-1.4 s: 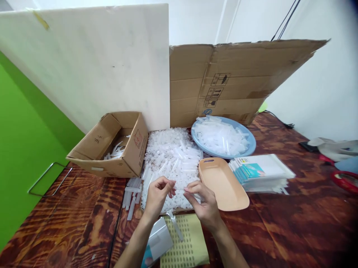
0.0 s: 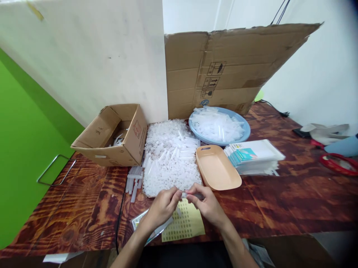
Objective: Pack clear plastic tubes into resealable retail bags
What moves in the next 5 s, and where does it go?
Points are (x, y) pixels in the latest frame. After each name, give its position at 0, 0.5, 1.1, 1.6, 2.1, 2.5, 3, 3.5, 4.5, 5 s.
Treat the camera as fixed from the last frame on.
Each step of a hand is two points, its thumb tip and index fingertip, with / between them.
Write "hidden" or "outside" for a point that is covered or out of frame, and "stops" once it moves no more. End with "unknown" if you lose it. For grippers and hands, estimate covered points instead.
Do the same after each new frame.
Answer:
yellow sticker sheet: (183, 222) (186, 220) (183, 222) (195, 204) (182, 188) (184, 188) (185, 192) (185, 195) stops
clear plastic tube: (190, 195) (204, 195) (201, 204) (209, 190) (196, 178) (196, 179) (197, 179) (195, 178) (194, 177) (193, 176)
left hand: (181, 192)/(180, 200) (184, 206)/(183, 199) (187, 212)/(185, 198) (185, 195)/(187, 185) (177, 178)/(180, 175) (178, 177)/(179, 178) stops
right hand: (186, 193)/(189, 197) (194, 192)/(199, 199) (191, 200)/(192, 205) (198, 190)/(194, 188) (183, 176)/(183, 176) (183, 179)/(182, 178) stops

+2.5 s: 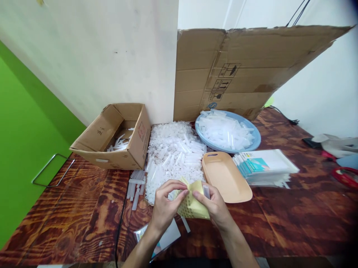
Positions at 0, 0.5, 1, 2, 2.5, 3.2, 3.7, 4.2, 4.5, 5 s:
yellow sticker sheet: (193, 202) (195, 206) (195, 210) (198, 209) (197, 210) (194, 210) (181, 192) (183, 194) (184, 194) (181, 189)
clear plastic tube: (206, 192) (208, 193) (207, 192) (205, 190) (204, 190) (206, 189) (195, 195) stops
left hand: (187, 190)/(189, 191) (189, 193)/(189, 193) (188, 192)/(187, 194) (189, 193)/(187, 195) (186, 192)/(186, 192) (185, 191)/(186, 195) (189, 189)/(190, 194) (189, 191)/(191, 194) (189, 191)/(191, 193) (183, 188)/(182, 180)
right hand: (193, 192)/(190, 190) (195, 194)/(193, 193) (196, 194)/(193, 194) (194, 194)/(193, 195) (194, 194)/(191, 194) (194, 191)/(190, 189) (189, 191)/(181, 188) stops

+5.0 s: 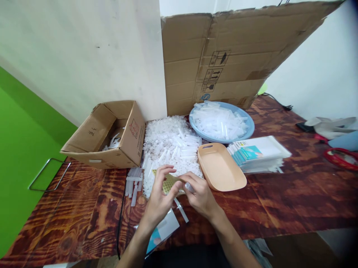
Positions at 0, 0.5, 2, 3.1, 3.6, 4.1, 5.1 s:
yellow sticker sheet: (169, 182) (184, 175) stops
retail bag with white and teal card: (160, 229) (161, 228) (165, 192) (182, 212) (183, 193) (171, 177) (176, 181)
clear plastic tube: (189, 187) (199, 163) hidden hidden hidden hidden hidden
white adhesive backing strip: (182, 211) (182, 212) hidden (116, 148) hidden hidden hidden
left hand: (177, 181)/(175, 174) (154, 226)/(154, 213) (164, 190)/(163, 185) (124, 147)/(126, 147) (124, 145)/(128, 138) (163, 178)/(168, 172) (168, 197)/(172, 197)
right hand: (182, 184)/(175, 181) (197, 164)/(196, 171) (202, 174)/(188, 172) (181, 182)/(173, 180) (192, 165)/(187, 161) (181, 171)/(180, 166) (187, 181)/(187, 181)

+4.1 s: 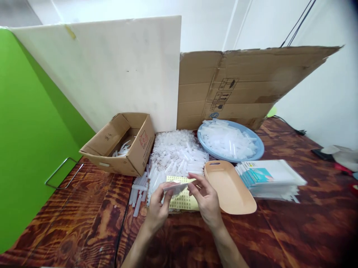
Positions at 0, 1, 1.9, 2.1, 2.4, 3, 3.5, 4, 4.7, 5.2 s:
retail bag with white and teal card: (179, 188) (182, 195) (181, 195) (181, 196) (180, 197) (178, 199) (179, 202) (180, 203) (180, 205) (185, 200)
left hand: (170, 188)/(175, 183) (172, 210)/(177, 210) (175, 211)/(176, 216) (174, 213)/(175, 216) (175, 215)/(176, 218) (174, 215)/(175, 224) (175, 215)/(175, 228) (171, 219)/(172, 234) (170, 222)/(172, 236) (169, 214)/(167, 212)
right hand: (189, 184)/(187, 178) (193, 195)/(193, 197) (192, 207)/(192, 214) (191, 207)/(192, 215) (192, 206)/(193, 217) (190, 206)/(192, 218) (189, 206)/(193, 221) (201, 210)/(198, 218) (191, 208)/(191, 219) (191, 212)/(193, 215)

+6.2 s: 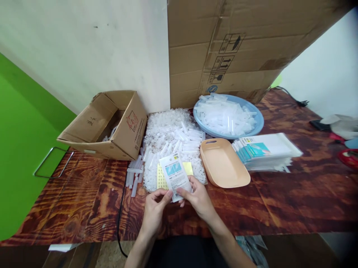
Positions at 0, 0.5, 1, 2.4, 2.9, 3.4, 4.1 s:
yellow sticker sheet: (162, 177) (162, 177) (177, 177) stops
clear plastic tube: hidden hidden hidden (256, 173) (194, 177) (193, 188) (183, 189)
left hand: (172, 191)/(173, 196) (225, 236)/(224, 224) (179, 180)/(183, 185) (187, 152)/(186, 150) unknown

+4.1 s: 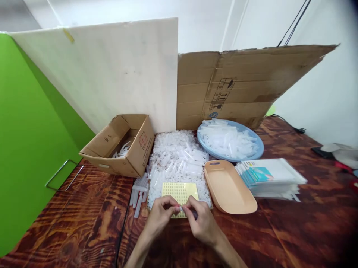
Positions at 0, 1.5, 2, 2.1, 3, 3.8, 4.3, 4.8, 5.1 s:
retail bag with white and teal card: hidden hidden hidden hidden hidden (263, 174) (181, 189) (178, 217) (180, 221)
clear plastic tube: (189, 210) (194, 187) (196, 191) (196, 191) (191, 197) (261, 190) (203, 221) (199, 184) (201, 190)
left hand: (182, 205)/(180, 208) (185, 182)/(190, 178) (188, 191)/(188, 191) (188, 192)/(187, 191) (186, 199)/(186, 212) (192, 217)/(191, 225) (176, 184)/(182, 189) (173, 210)/(173, 219) (174, 211)/(174, 222)
right hand: (185, 205)/(186, 212) (194, 187)/(192, 186) (196, 188)/(196, 190) (197, 189)/(196, 191) (192, 193)/(193, 200) (253, 182)/(253, 177) (200, 216)/(192, 204) (199, 182)/(197, 175) (200, 185)/(204, 184)

